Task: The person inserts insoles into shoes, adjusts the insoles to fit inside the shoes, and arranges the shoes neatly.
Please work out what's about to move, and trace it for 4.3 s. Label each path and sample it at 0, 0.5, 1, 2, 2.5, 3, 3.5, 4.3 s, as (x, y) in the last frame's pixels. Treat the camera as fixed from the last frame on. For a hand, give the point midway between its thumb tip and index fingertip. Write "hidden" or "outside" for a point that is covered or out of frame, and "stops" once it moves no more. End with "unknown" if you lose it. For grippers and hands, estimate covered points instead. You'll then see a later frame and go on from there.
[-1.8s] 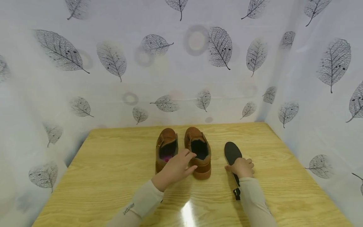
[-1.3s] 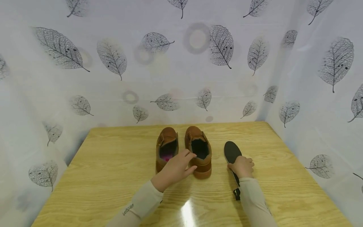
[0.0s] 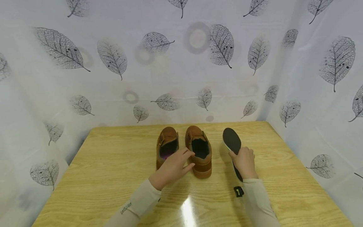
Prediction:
black insole: (234, 152) (225, 144) (214, 144) (192, 164) (190, 168) (189, 170) (189, 170) (177, 164)
left hand: (195, 161) (192, 157) (188, 148) (187, 160) (183, 165) (181, 163) (178, 162) (165, 141)
right hand: (235, 154) (228, 146) (216, 149) (192, 165) (190, 171) (185, 172) (184, 171) (176, 163)

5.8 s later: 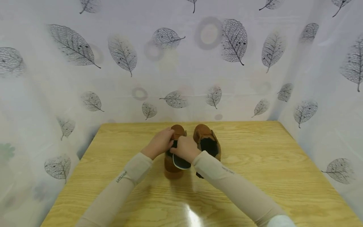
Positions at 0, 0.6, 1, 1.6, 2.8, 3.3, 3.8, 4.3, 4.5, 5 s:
black insole: (179, 158) (177, 155) (177, 152) (176, 149) (174, 147) (173, 147) (171, 147) stops
right hand: (175, 151) (178, 169) (179, 165) (177, 158) (172, 154) stops

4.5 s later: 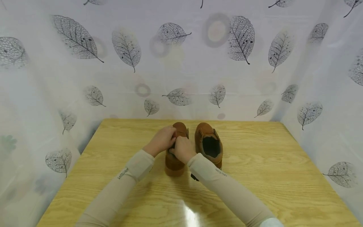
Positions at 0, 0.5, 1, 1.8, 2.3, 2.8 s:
right hand: (173, 151) (174, 151) (179, 150) (178, 149) stops

